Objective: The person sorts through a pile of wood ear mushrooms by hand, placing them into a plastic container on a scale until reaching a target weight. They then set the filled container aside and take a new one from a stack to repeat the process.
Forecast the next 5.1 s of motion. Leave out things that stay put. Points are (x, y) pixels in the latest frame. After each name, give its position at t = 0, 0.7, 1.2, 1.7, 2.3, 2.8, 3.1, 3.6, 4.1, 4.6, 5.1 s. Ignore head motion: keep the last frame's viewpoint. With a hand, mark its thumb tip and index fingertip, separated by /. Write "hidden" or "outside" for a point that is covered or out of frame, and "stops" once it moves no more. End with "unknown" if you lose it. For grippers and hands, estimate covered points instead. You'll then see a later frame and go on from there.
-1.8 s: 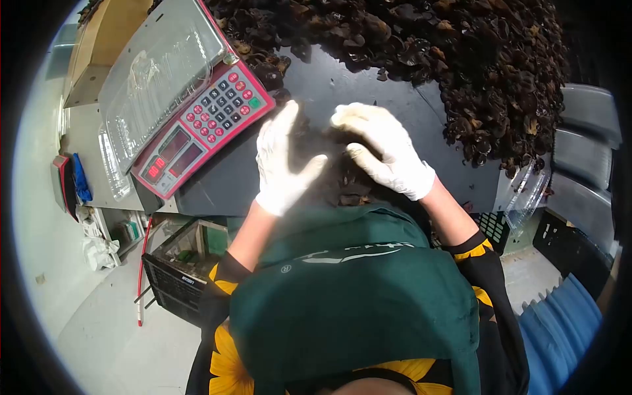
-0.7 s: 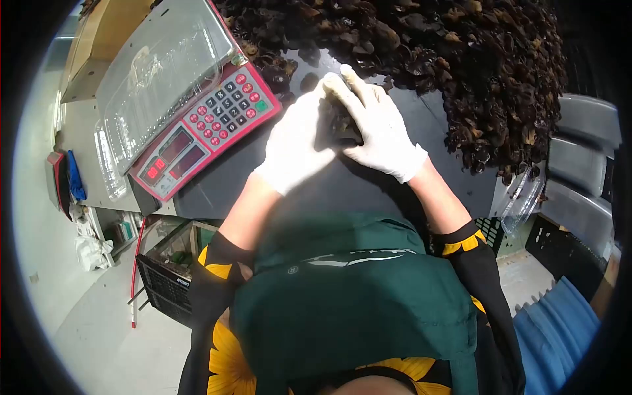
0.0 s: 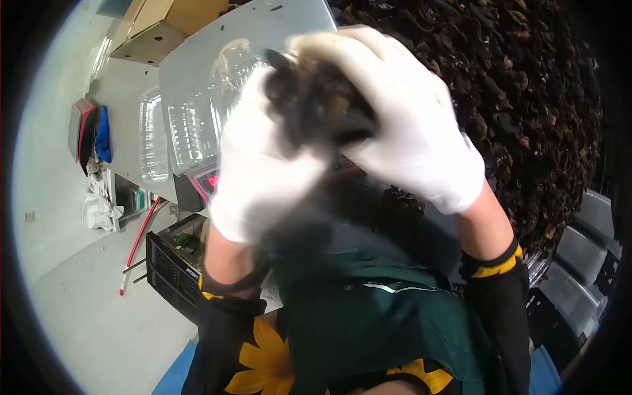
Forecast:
clear plastic tray: (215, 111) (215, 111) (254, 103) (291, 110) (295, 96) (300, 94) (306, 90) stops
handful of wood ear mushrooms: (316, 101) (240, 76) (269, 86) (290, 92) (289, 80) (291, 78) (297, 89) (293, 84) stops
left hand: (308, 133)/(305, 79) (202, 106)/(168, 75) (205, 145)/(191, 116) (246, 163)/(217, 132) (228, 143)/(198, 113) (224, 141)/(203, 106) (222, 132)/(209, 99) (220, 163)/(190, 132) (337, 242)/(341, 214) (322, 239)/(333, 220) (316, 222)/(321, 203)
right hand: (338, 121)/(308, 56) (277, 56)/(271, 6) (357, 108)/(349, 71) (301, 150)/(296, 110) (244, 147)/(227, 96) (246, 144)/(228, 100) (414, 83)/(397, 54) (447, 191)/(455, 169) (370, 228)/(377, 174) (433, 210)/(441, 210) (426, 169)/(430, 166)

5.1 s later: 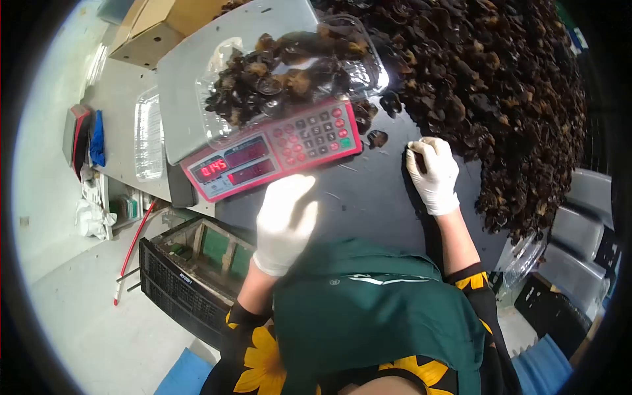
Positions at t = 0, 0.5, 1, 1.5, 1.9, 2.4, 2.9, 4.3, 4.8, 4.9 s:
clear plastic tray: (291, 79) (288, 75) (284, 80) (284, 80) (284, 80) (284, 80) (284, 80) (239, 134) (248, 135) (249, 133)
handful of wood ear mushrooms: (281, 74) (281, 74) (281, 74) (281, 74) (281, 74) (281, 74) (281, 74) (249, 132) (256, 133) (255, 132)
left hand: (307, 203)/(310, 182) (251, 72)/(247, 38) (190, 112)/(169, 84) (177, 153)/(160, 131) (166, 177)/(148, 159) (205, 158)/(208, 141) (211, 138)/(230, 138) (206, 118)/(224, 93) (206, 119)/(230, 93) (208, 114)/(231, 91)
right hand: (410, 151)/(414, 146) (263, 59)/(261, 46) (401, 23)/(388, 5) (403, 170)/(400, 150) (389, 185)/(382, 167) (402, 66)/(387, 58) outside (293, 150)/(298, 135) (294, 153)/(296, 137) (294, 148)/(296, 132)

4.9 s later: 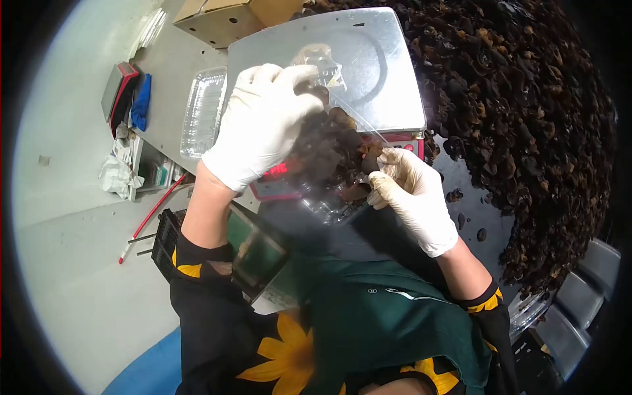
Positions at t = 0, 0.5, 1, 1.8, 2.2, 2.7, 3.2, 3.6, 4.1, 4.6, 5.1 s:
clear plastic tray: (323, 148) (323, 101) (323, 101) (323, 101) (323, 101) (323, 101) (318, 96) (298, 111) (291, 119) (310, 109) (311, 109)
handful of wood ear mushrooms: (329, 148) (323, 94) (323, 94) (323, 94) (323, 94) (323, 94) (321, 90) (295, 107) (289, 118) (312, 103) (313, 106)
left hand: (288, 119)/(318, 103) (329, 166)/(331, 124) (430, 263)/(442, 232) (424, 253)/(444, 235) (408, 260)/(421, 236) (255, 136)/(237, 118) (258, 92)/(231, 76) (244, 97)/(235, 72) (238, 89)/(230, 73) (227, 131)/(230, 140) (217, 152)/(219, 146)
right hand: (370, 178)/(371, 160) (448, 130)/(448, 100) (472, 253)/(465, 243) (497, 344)/(503, 337) (499, 269)/(503, 246) (437, 199)/(435, 168) (441, 194)/(439, 173) (441, 201)/(437, 179) (442, 200)/(439, 179) (447, 195)/(440, 179) (441, 132)/(440, 105)

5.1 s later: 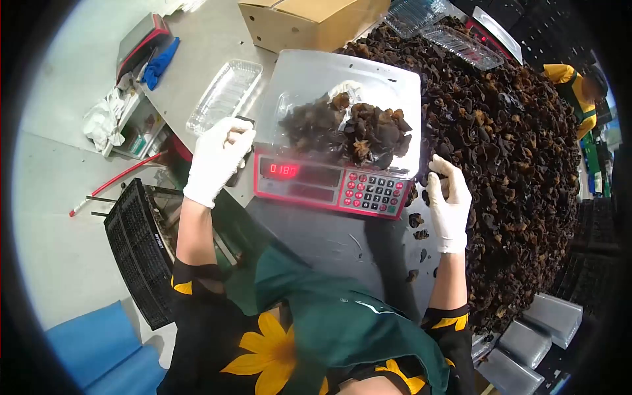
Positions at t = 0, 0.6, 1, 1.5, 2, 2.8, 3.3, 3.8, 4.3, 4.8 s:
clear plastic tray: (343, 131) (343, 131) (343, 131) (343, 131) (343, 132) (323, 25) outside stops
clear plastic tray: (225, 97) (225, 97) (225, 97) (225, 97) (225, 97) (225, 97) (223, 95) (229, 97) (241, 94) (353, 128)
handful of wood ear mushrooms: (346, 128) (346, 128) (346, 128) (346, 128) (347, 127) (323, 18) outside stops
left hand: (250, 134)/(250, 130) (239, 165)/(242, 152) (244, 166)/(246, 153) (235, 175)/(237, 160) (284, 147)/(282, 132) (255, 29)/(258, 26) (240, 105)/(239, 108) (239, 102)/(235, 104) (233, 87)/(225, 89) (329, 212)/(344, 202)
right hand: (431, 177)/(435, 158) (385, 120)/(393, 108) (406, 113)/(409, 103) (352, 122)/(355, 109) (417, 157)/(417, 162) (381, 32)/(381, 33) (403, 31)/(398, 32) (472, 209)/(464, 198) (477, 238)/(470, 228) (453, 302)/(458, 289)

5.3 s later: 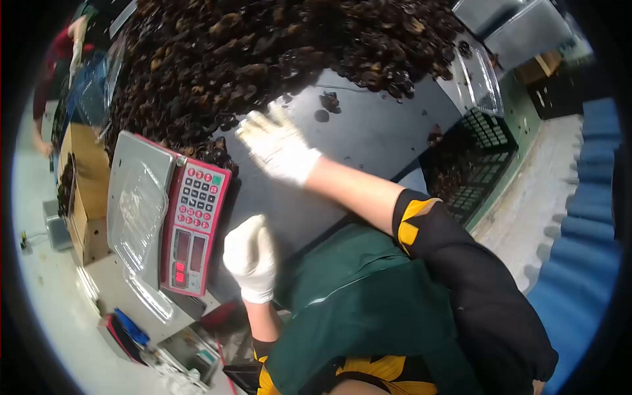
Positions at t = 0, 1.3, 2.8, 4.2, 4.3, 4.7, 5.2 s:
left hand: (259, 228)/(259, 219) (283, 192)/(285, 184) (344, 168)/(298, 128) (338, 165)/(286, 130) (337, 165)/(284, 130) unknown
right hand: (255, 152)/(244, 130) (460, 104)/(467, 82) (410, 76)/(415, 52) (414, 78)/(410, 61) (391, 58)/(400, 42) (413, 59)/(410, 53) (422, 120)/(418, 102)

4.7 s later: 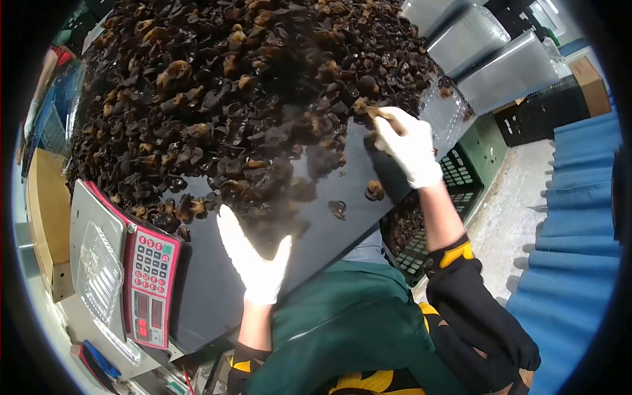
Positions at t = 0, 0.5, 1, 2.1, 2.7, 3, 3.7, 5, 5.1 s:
small heap of wood ear mushrooms: (265, 197) (265, 197) (265, 197) (247, 218) (234, 234) (234, 234) (230, 239) (262, 238) (252, 242)
right hand: (377, 122)/(374, 113) (379, 193)/(377, 173) (316, 213)/(310, 200) (256, 211)/(244, 188) (317, 196)/(305, 187) (300, 201)/(284, 195) (244, 249)/(222, 237) (293, 234)/(285, 196) (272, 251)/(255, 215)

